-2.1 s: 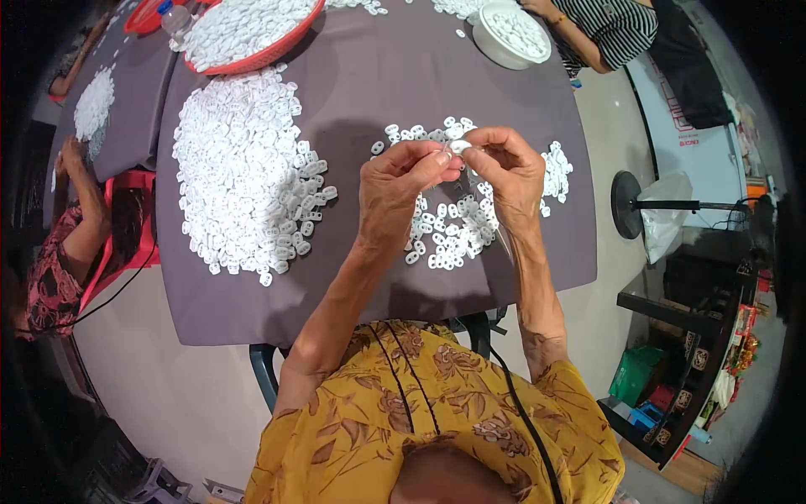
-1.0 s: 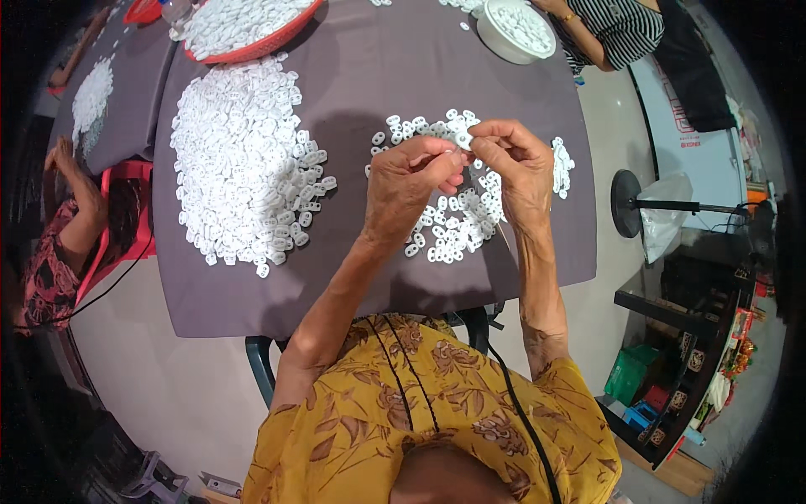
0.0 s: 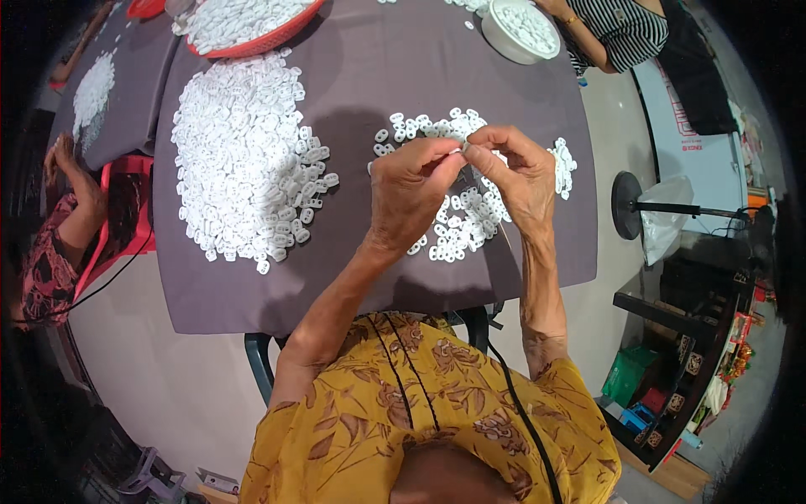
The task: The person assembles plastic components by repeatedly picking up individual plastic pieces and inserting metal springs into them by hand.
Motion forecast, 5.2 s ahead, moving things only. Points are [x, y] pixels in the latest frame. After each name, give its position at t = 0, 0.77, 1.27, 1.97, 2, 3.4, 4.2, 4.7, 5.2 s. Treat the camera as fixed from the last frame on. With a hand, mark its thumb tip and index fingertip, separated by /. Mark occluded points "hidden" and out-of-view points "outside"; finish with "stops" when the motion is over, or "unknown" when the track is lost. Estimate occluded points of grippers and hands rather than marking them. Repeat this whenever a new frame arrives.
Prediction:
white plastic clip: [461, 149] [466, 151] [463, 149] [461, 155] [461, 155] [460, 170] [335, 124] hidden hidden
left hand: [454, 159]/[457, 148] [461, 159]/[467, 156] [453, 148]/[462, 153] [453, 148]/[460, 153] [453, 148]/[460, 153] [454, 159]/[459, 167] [330, 124]/[331, 122] [280, 147]/[271, 139] [405, 172]/[403, 162]
right hand: [472, 156]/[471, 142] [476, 158]/[470, 145] [460, 169]/[467, 139] [457, 168]/[463, 141] [457, 168]/[462, 142] [456, 177]/[474, 174] [460, 166]/[462, 158] [447, 170]/[452, 169] [447, 168]/[451, 168]

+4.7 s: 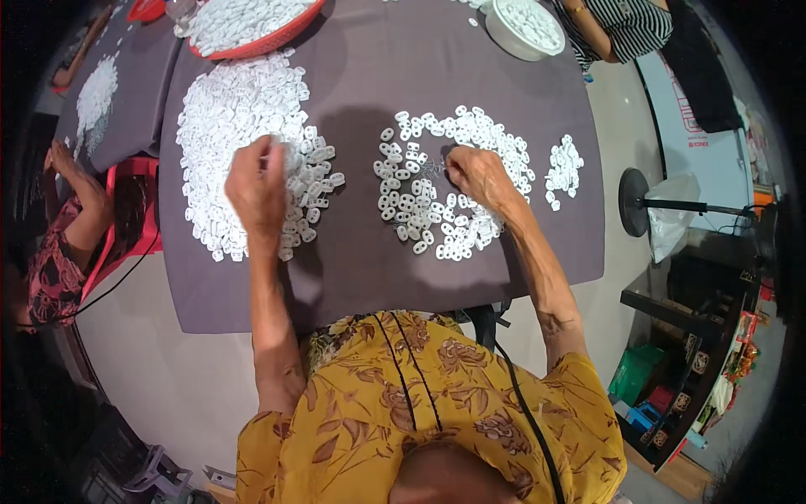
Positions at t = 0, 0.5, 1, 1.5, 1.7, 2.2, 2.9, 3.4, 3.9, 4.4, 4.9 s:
left hand: [287, 147]/[277, 139] [412, 170]/[410, 160] [424, 167]/[421, 159] [446, 160]/[447, 162] [452, 159]/[454, 163] [454, 163]/[455, 164] [455, 163]/[451, 165] [444, 166]/[439, 165] [442, 176]/[440, 176] [459, 181]/[460, 191] [413, 142]/[409, 140]
right hand: [454, 168]/[459, 167] [454, 166]/[458, 166] [455, 166]/[457, 166] [464, 164]/[464, 166] [462, 163]/[458, 165] [473, 153]/[467, 157] [468, 157]/[465, 165] [469, 188]/[467, 188] [468, 186]/[467, 182] [474, 188]/[476, 185] [472, 171]/[468, 171]

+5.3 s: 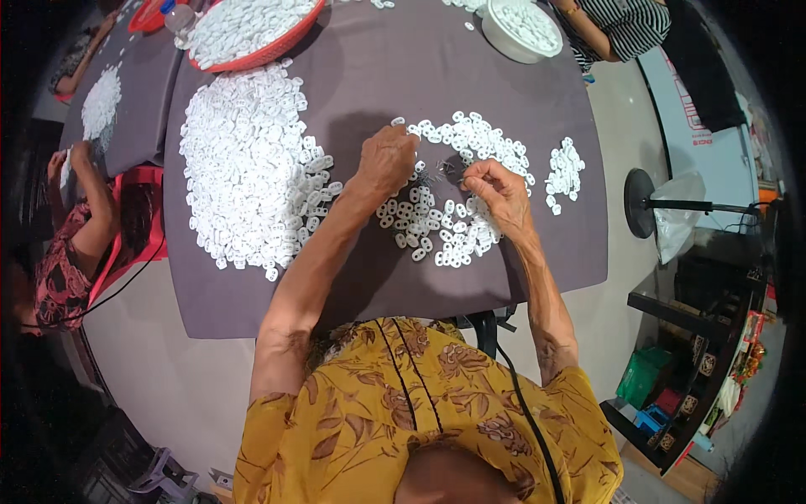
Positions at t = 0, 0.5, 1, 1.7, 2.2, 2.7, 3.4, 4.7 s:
white plastic clip half: hidden [451, 130] [465, 139] [466, 142] [458, 136] [454, 135] hidden [446, 136]
small metal spring: [462, 183] [468, 138] [470, 140] [474, 142] hidden hidden hidden hidden
left hand: [412, 152]/[406, 150] [445, 132]/[449, 128] [465, 144]/[465, 136] [466, 146]/[465, 138] [450, 135]/[455, 131] [453, 137]/[457, 132] [403, 122]/[409, 121] [441, 143]/[446, 141]
right hand: [469, 181]/[467, 179] [479, 140]/[476, 137] unknown

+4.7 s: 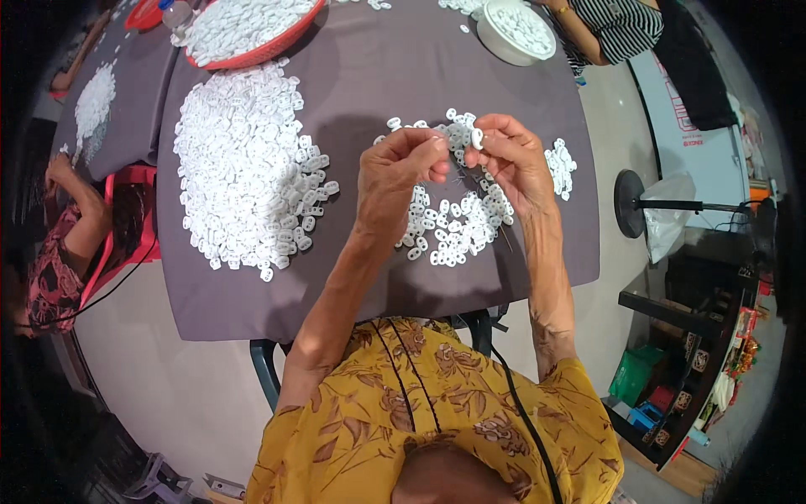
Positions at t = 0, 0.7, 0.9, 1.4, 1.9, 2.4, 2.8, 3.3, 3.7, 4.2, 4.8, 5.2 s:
white plastic clip half: [476, 139] [460, 137] [463, 141] [460, 146] [467, 132] [463, 129] [460, 134] [454, 141] [460, 142] [459, 145] stops
left hand: [437, 143]/[441, 141] [443, 143]/[452, 144] [440, 141]/[447, 140] [439, 143]/[447, 142] [451, 146]/[458, 140] [452, 146]/[457, 144] [452, 148]/[456, 143] [449, 152]/[450, 145] [452, 154]/[453, 142] [454, 155]/[455, 144] [441, 142]/[449, 144] [439, 137]/[454, 148]
right hand: [483, 137]/[476, 125] [467, 138]/[462, 124] [472, 142]/[469, 130] [470, 152]/[470, 142] [479, 133]/[477, 123] [475, 130]/[472, 122] [472, 136]/[467, 125] [461, 143]/[461, 138] [469, 148]/[465, 134] [471, 148]/[461, 133] [450, 158]/[455, 132] [451, 160]/[458, 135]

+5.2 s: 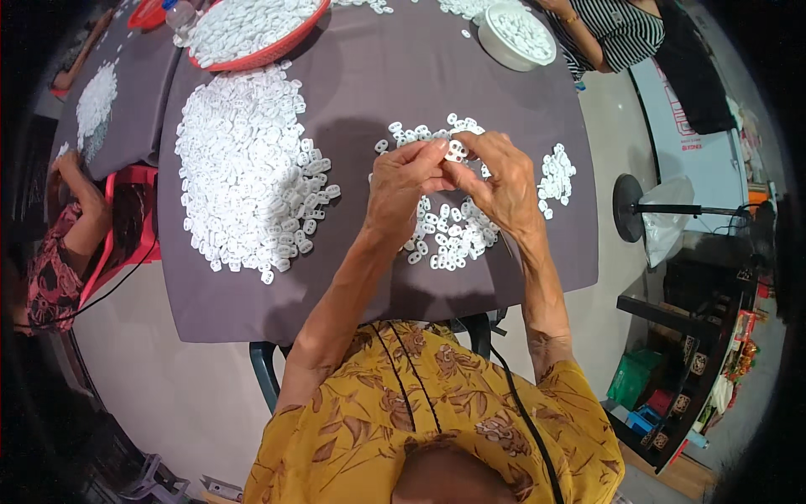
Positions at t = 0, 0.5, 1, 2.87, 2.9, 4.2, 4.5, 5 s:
left hand: [442, 142]/[457, 153] [447, 148]/[455, 157] [449, 150]/[458, 161] [293, 156]/[289, 153] [289, 158]/[283, 153] [445, 190]/[447, 196] [408, 171]/[408, 159] [417, 165]/[415, 163]
right hand: [453, 164]/[461, 140] [446, 171]/[456, 145] [449, 174]/[458, 149] [466, 177]/[466, 170] [463, 174]/[462, 168] [456, 188]/[451, 186] [458, 184]/[456, 184] [460, 180]/[458, 179]

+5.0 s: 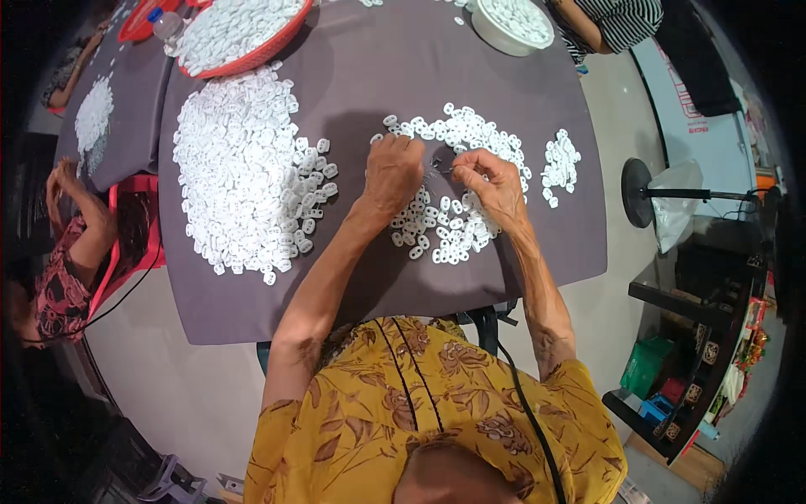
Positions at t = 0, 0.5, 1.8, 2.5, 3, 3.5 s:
white plastic clip half: hidden [455, 140] [440, 142] [411, 133] [415, 139] [424, 144]
white plastic clip half: hidden hidden hidden hidden [458, 169] [468, 157]
small metal spring: [451, 170] [466, 138] [446, 142] hidden hidden hidden
left hand: [416, 158]/[413, 156] [451, 141]/[450, 128] [439, 146]/[440, 132] [414, 132]/[417, 128] [418, 139]/[422, 135] [428, 147]/[430, 141]
right hand: [460, 171]/[458, 170] [477, 143]/[472, 136] [457, 143]/[454, 140] [458, 208]/[451, 201] [460, 174]/[460, 166] [472, 163]/[467, 153]

